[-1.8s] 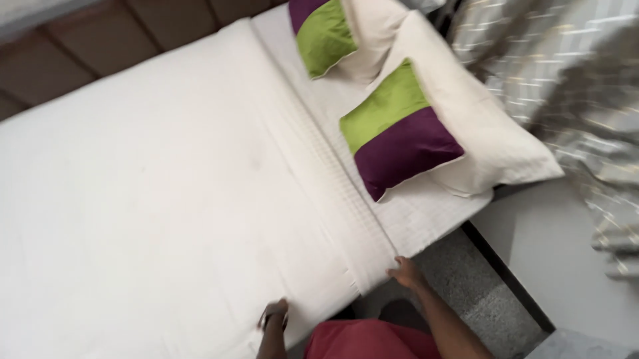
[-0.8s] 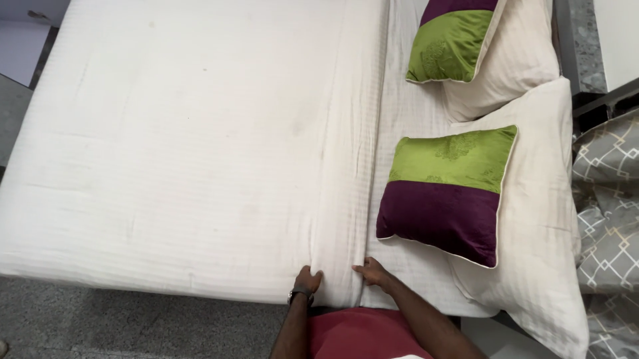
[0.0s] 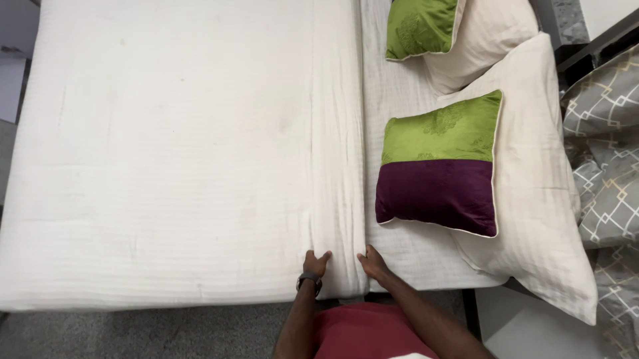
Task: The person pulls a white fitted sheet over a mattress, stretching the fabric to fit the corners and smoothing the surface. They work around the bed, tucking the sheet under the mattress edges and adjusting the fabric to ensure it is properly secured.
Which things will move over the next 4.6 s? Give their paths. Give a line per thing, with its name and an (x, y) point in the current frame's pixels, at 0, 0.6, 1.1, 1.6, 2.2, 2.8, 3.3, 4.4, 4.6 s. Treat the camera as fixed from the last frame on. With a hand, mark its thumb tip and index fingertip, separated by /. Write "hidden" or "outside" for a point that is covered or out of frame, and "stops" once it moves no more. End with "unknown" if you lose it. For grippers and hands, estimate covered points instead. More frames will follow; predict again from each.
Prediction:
white duvet with folded edge: (195, 140) (200, 136) (195, 129) (220, 90) (241, 50) (297, 10) (320, 30) (335, 11) (334, 5)
left hand: (331, 252)/(313, 252) (324, 268)/(317, 272) (316, 263)/(311, 266) (326, 239)/(320, 245) (333, 199)/(314, 174) (342, 181)/(360, 175) (347, 183)/(360, 173) (359, 174)/(358, 166) (362, 169)/(360, 162)
right hand: (357, 253)/(361, 256) (353, 273)/(355, 268) (348, 269)/(348, 275) (357, 244)/(357, 246) (354, 222)/(363, 211) (353, 193)/(366, 186) (353, 196)/(366, 194) (362, 185)/(361, 188) (365, 180)/(362, 188)

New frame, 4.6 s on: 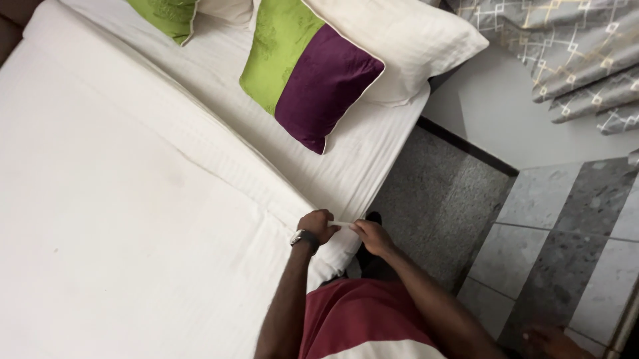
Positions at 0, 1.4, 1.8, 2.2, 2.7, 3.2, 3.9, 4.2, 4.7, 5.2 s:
white duvet with folded edge: (135, 204) (157, 304) (166, 320) (181, 277) (200, 222) (205, 216) (184, 206) (178, 203) (173, 199) (173, 190)
left hand: (338, 228)/(330, 220) (340, 238)/(338, 241) (340, 231)/(334, 229) (349, 218)/(345, 228) (394, 215)/(372, 210) (374, 188)/(371, 194) (337, 156)/(339, 159) (338, 146)/(335, 149) (347, 140)/(337, 143) (364, 145)/(328, 143)
right hand: (351, 226)/(356, 232) (372, 224)/(370, 220) (372, 216)/(369, 214) (393, 198)/(382, 186) (409, 193)/(407, 188) (401, 167)/(393, 158) (372, 144)/(364, 143) (367, 135)/(354, 125) (363, 138)/(360, 139) (367, 133)/(366, 132)

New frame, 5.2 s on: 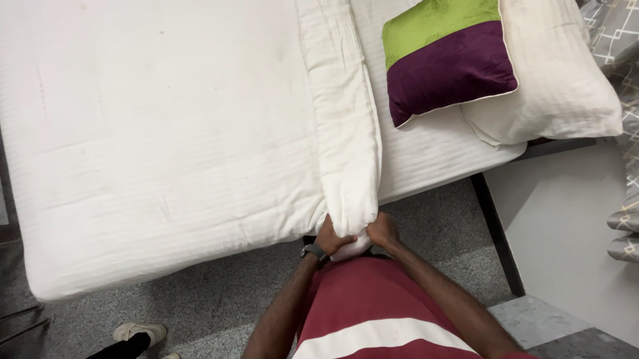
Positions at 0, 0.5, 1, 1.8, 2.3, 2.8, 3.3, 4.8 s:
white duvet with folded edge: (185, 120) (180, 124) (178, 123) (172, 134) (172, 134) (176, 129) (163, 144) (153, 153)
left hand: (357, 241)/(337, 205) (367, 226)/(347, 194) (375, 236)/(361, 205) (343, 234)/(339, 227) (342, 218)/(340, 212) (352, 245)/(345, 224) (329, 254)/(328, 246) (332, 196)/(301, 183)
right hand: (371, 225)/(372, 222) (363, 208)/(367, 209) (381, 233)/(388, 212) (348, 262)/(360, 237) (355, 278)/(375, 246) (361, 255)/(357, 243) (343, 253)/(342, 242) (320, 234)/(320, 215)

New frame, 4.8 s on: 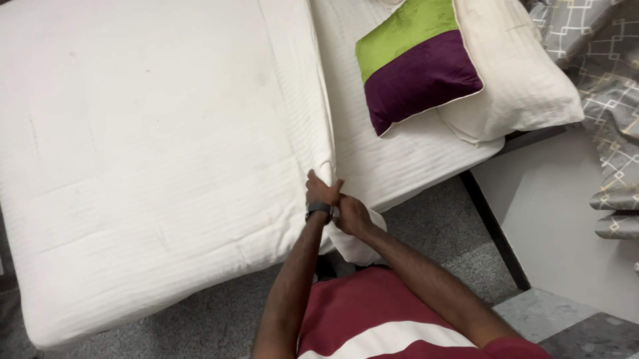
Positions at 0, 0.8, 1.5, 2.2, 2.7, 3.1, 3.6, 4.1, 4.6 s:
white duvet with folded edge: (165, 145) (162, 132) (170, 129) (192, 108) (214, 35) (221, 4) outside outside (228, 6)
left hand: (344, 180)/(310, 172) (326, 176)/(325, 186) (350, 187)/(338, 196) (331, 175)/(324, 175) (343, 108)/(334, 110) (354, 74)/(339, 80) (356, 37)/(352, 59) (355, 31)/(354, 53) (359, 29)/(357, 50)
right hand: (335, 218)/(333, 200) (340, 216)/(339, 194) (347, 227)/(358, 194) (381, 191)/(393, 177) (393, 122)/(406, 112) (381, 72)/(396, 68) (375, 35)/(381, 43) (377, 29)/(381, 33) (384, 22)/(388, 28)

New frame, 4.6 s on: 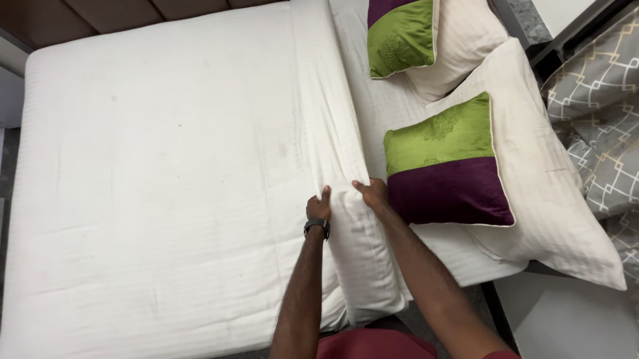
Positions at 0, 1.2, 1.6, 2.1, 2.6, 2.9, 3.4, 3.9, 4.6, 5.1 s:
white duvet with folded edge: (195, 175) (203, 166) (193, 149) (190, 170) (192, 171) (203, 191) (210, 208) (217, 246) (198, 266) (202, 267)
left hand: (329, 186)/(329, 199) (326, 178)/(325, 191) (318, 168)/(300, 174) (331, 174)/(325, 180) (325, 173)/(325, 181) (326, 172)/(325, 181) (328, 190)/(327, 196) (341, 243)/(344, 245) (363, 353)/(348, 344) outside
right hand: (353, 182)/(357, 183) (352, 176)/(355, 174) (350, 167)/(349, 170) (348, 158)/(360, 167) (352, 160)/(364, 161) (359, 159)/(370, 160) (357, 169)/(366, 170) (371, 216)/(376, 216) (409, 343)/(420, 329) outside/(408, 353)

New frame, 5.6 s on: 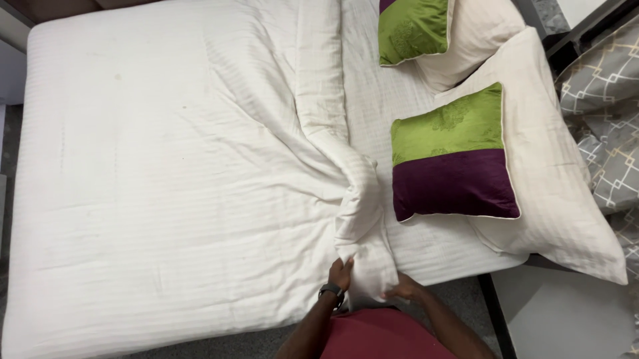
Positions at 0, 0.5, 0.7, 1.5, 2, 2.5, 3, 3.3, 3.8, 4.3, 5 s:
white duvet with folded edge: (195, 165) (184, 169) (190, 163) (172, 199) (140, 228) (181, 198) (195, 182) (203, 184) (192, 200) (169, 192) (173, 188)
left hand: (351, 256)/(352, 256) (336, 219)/(332, 215) (342, 239)/(322, 226) (333, 270)/(330, 265) (304, 280)/(297, 267) (305, 233)/(292, 218) (307, 285)/(300, 284) (347, 306)/(323, 292) (284, 284)/(284, 274) (217, 298)/(219, 287) (248, 268)/(248, 267)
right hand: (375, 285)/(379, 263) (365, 270)/(364, 267) (358, 250)/(361, 251) (362, 291)/(357, 272) (319, 279)/(322, 261) (325, 272)/(331, 259) (330, 270)/(341, 273) (331, 269)/(340, 276) (332, 266)/(325, 257) (298, 206)/(295, 207) (272, 314)/(265, 308)

